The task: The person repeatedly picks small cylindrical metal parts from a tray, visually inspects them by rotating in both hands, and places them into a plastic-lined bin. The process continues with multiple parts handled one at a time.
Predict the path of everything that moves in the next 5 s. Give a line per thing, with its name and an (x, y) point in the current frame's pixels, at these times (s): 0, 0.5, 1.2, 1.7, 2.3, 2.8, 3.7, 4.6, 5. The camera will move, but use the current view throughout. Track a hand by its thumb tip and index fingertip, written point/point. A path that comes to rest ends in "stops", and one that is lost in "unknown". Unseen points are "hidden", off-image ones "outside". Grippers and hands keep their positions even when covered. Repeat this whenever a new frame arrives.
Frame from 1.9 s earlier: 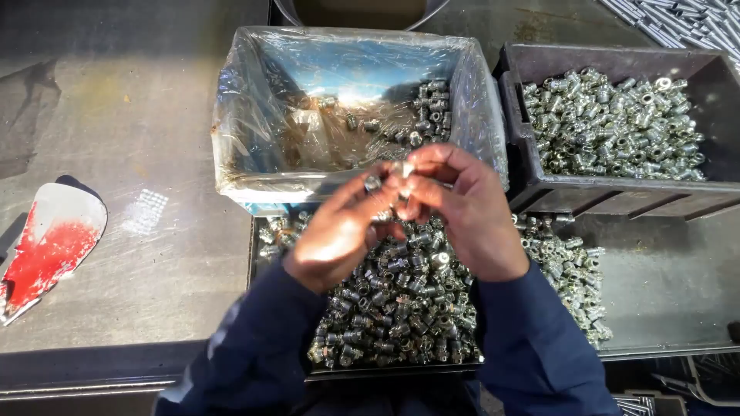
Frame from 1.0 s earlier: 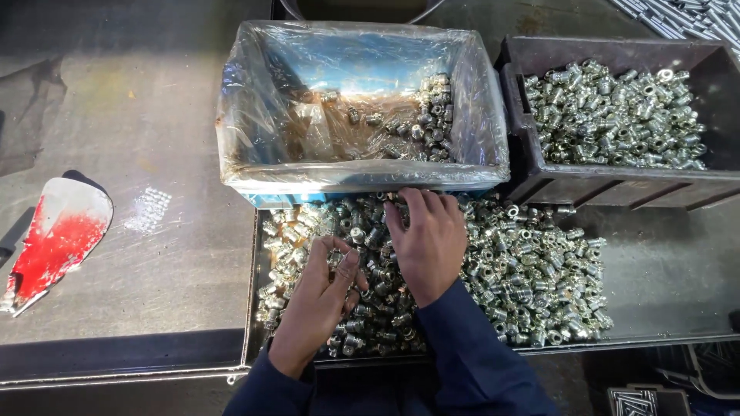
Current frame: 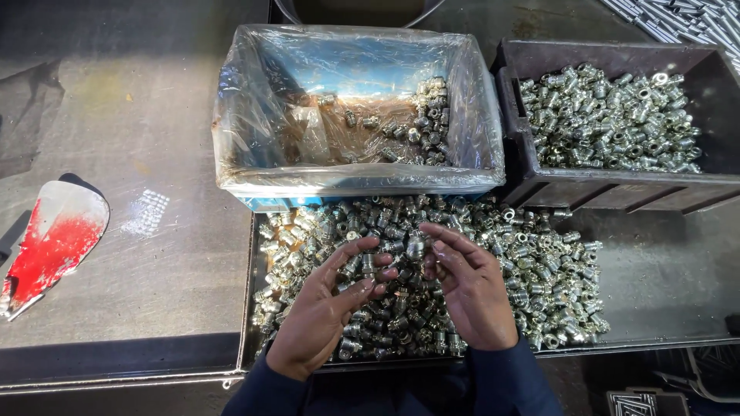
silver threaded metal fitting: (368, 265) (369, 258) (389, 284) (410, 288) (402, 277) (384, 276) (392, 257) (394, 256) (400, 259)
silver threaded metal fitting: (416, 245) (396, 251) (408, 274) (431, 280) (421, 278) (402, 274) (412, 258) (417, 258) (416, 265)
left hand: (375, 278)/(379, 243) (365, 260)/(372, 257) (405, 300)/(395, 269) (422, 308)/(421, 269) (405, 296)/(402, 260) (388, 295)/(387, 261) (391, 266)/(390, 243) (396, 266)/(399, 243) (399, 280)/(394, 247)
right hand: (440, 245)/(425, 228) (388, 278)/(387, 250) (409, 290)/(414, 257) (437, 297)/(433, 262) (419, 301)/(418, 259) (407, 294)/(405, 258) (420, 275)/(416, 242) (409, 279)/(420, 246) (413, 286)/(417, 250)

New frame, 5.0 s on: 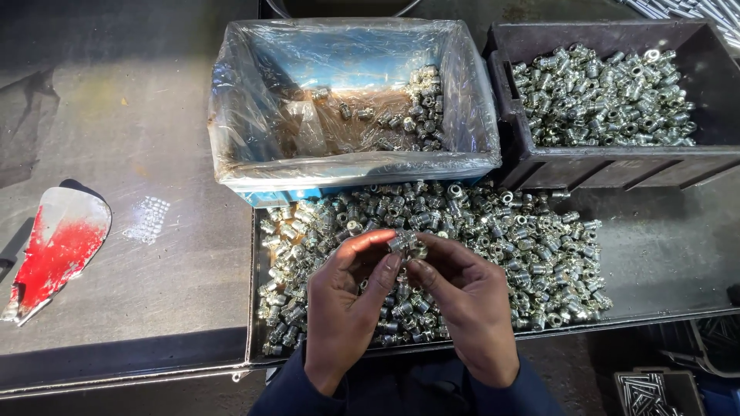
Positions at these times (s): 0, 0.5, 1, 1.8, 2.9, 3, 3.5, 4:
silver threaded metal fitting: (400, 244) (429, 271) (418, 255) (395, 255) hidden hidden hidden hidden
silver threaded metal fitting: (416, 251) (445, 262) (439, 253) (417, 253) hidden hidden hidden hidden
left hand: (399, 264)/(393, 232) (433, 287)/(430, 248) (413, 271)/(414, 238) (388, 268)/(392, 232) (383, 137)/(393, 100) (381, 130)/(389, 109) (381, 130)/(384, 118) (331, 89)/(350, 82)
right hand: (414, 271)/(416, 236) (434, 280)/(448, 244) (442, 270)/(439, 239) (421, 274)/(421, 237) (406, 126)/(403, 103) (410, 125)/(404, 111) (407, 118)/(409, 119) (395, 89)/(389, 66)

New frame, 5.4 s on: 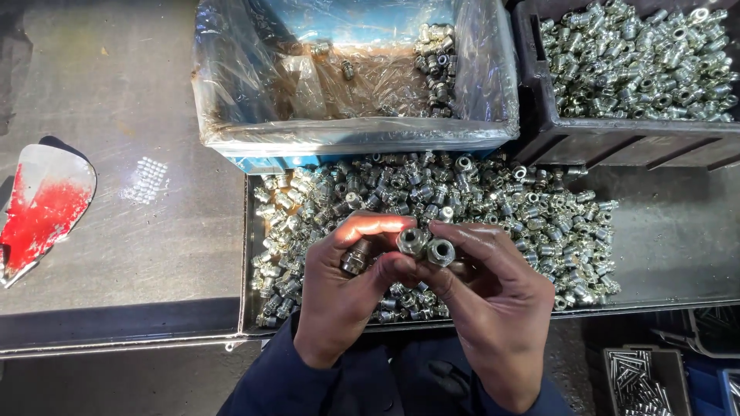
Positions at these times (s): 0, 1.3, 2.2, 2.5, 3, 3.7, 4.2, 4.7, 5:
silver threaded metal fitting: (412, 240) (399, 223) (407, 220) (404, 199) hidden hidden hidden hidden hidden
silver threaded metal fitting: (439, 251) (421, 222) (426, 221) (423, 190) hidden hidden hidden hidden hidden
silver threaded metal fitting: (357, 257) (354, 241) (356, 239) (365, 240) (379, 241) (397, 242) (404, 240) (415, 248) (408, 237)
silver threaded metal fitting: hidden hidden hidden hidden hidden (424, 220) (435, 234) (441, 247) (434, 235)
left hand: (408, 262)/(410, 226) (397, 234)/(402, 202) (398, 228)/(405, 198) (399, 189)/(402, 182) (413, 234)/(421, 191) (411, 256)/(419, 208) (418, 258)/(418, 209) (430, 270)/(420, 224) (418, 256)/(414, 216)
right hand: (424, 267)/(437, 227) (428, 241)/(426, 202) (435, 239)/(431, 204) (433, 209)/(435, 176) (409, 237)/(410, 202) (429, 232)/(430, 209) (430, 257)/(450, 208) (430, 266)/(443, 233) (436, 256)/(440, 219)

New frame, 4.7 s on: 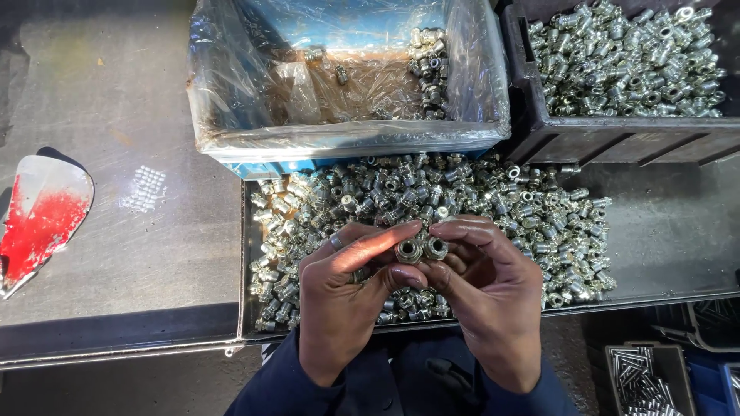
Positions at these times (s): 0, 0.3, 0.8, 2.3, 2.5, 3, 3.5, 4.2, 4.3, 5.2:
silver threaded metal fitting: (408, 250) (402, 239) (408, 237) (404, 235) (407, 229) (391, 184) hidden hidden hidden hidden
silver threaded metal fitting: (435, 247) (428, 236) (431, 231) (428, 228) (428, 224) (425, 196) hidden hidden hidden hidden
silver threaded metal fitting: hidden hidden hidden hidden hidden hidden (412, 230) (432, 222) (434, 214) (437, 205)
left hand: (424, 271)/(413, 225) (413, 257)/(407, 218) (401, 249)/(403, 213) (403, 245)/(406, 210) (400, 234)/(408, 207) (390, 195)/(392, 175) (383, 207)/(401, 166) (364, 78)/(346, 36) (356, 91)/(340, 62) (446, 91)/(430, 52)
right hand: (425, 267)/(437, 234) (430, 256)/(434, 221) (426, 252)/(431, 210) (431, 246)/(434, 207) (431, 243)/(436, 206) (445, 206)/(446, 169) (399, 248)/(408, 212) (444, 236)/(431, 198) (442, 234)/(432, 193) (445, 213)/(431, 191)

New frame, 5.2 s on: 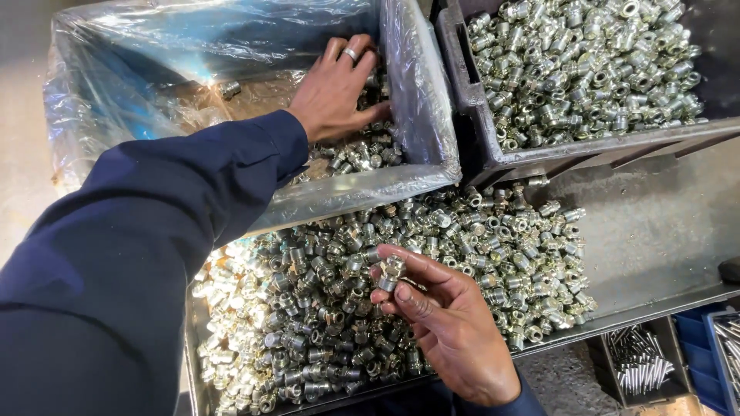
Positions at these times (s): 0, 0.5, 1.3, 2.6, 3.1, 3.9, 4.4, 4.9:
silver threaded metal fitting: (391, 273) (392, 263) (414, 316) (391, 347) (386, 324) (375, 327) (366, 319) hidden
silver threaded metal fitting: hidden hidden (307, 140) (361, 363) (359, 341) (347, 343) (344, 331) hidden
left hand: (394, 108)/(370, 61) (375, 104)/(370, 68) (334, 155)/(297, 108) (358, 386)/(365, 335) (356, 358)/(360, 309) (346, 365)/(355, 314) (331, 339)/(347, 300) (321, 339)/(328, 284)
right hand: (399, 290)/(385, 249) (416, 298)/(414, 239) (433, 337)/(416, 284) (397, 376)/(396, 318) (393, 353)/(393, 296) (375, 354)/(377, 297) (377, 339)/(368, 291) (322, 361)/(335, 294)

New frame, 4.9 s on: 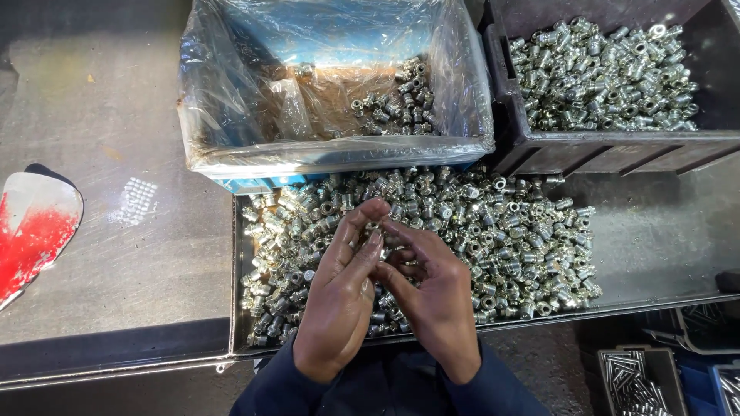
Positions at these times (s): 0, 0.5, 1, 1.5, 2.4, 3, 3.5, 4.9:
silver threaded metal fitting: hidden (390, 231) (388, 240) (396, 251) (395, 246) (392, 251) (390, 250) hidden
silver threaded metal fitting: hidden (399, 246) (411, 244) (420, 250) (417, 245) (412, 249) (412, 248) (461, 238)
left hand: (375, 240)/(383, 204) (393, 254)/(388, 217) (395, 259)/(392, 224) (401, 269)/(401, 233) (397, 263)/(396, 227) (393, 262)/(399, 231) (392, 265)/(395, 230) (377, 148)/(396, 120)
right hand: (369, 265)/(384, 219) (390, 268)/(404, 225) (402, 260)/(412, 232) (412, 269)/(419, 230) (415, 267)/(418, 227) (418, 268)/(419, 231) (414, 267)/(413, 230) (474, 237)/(460, 227)

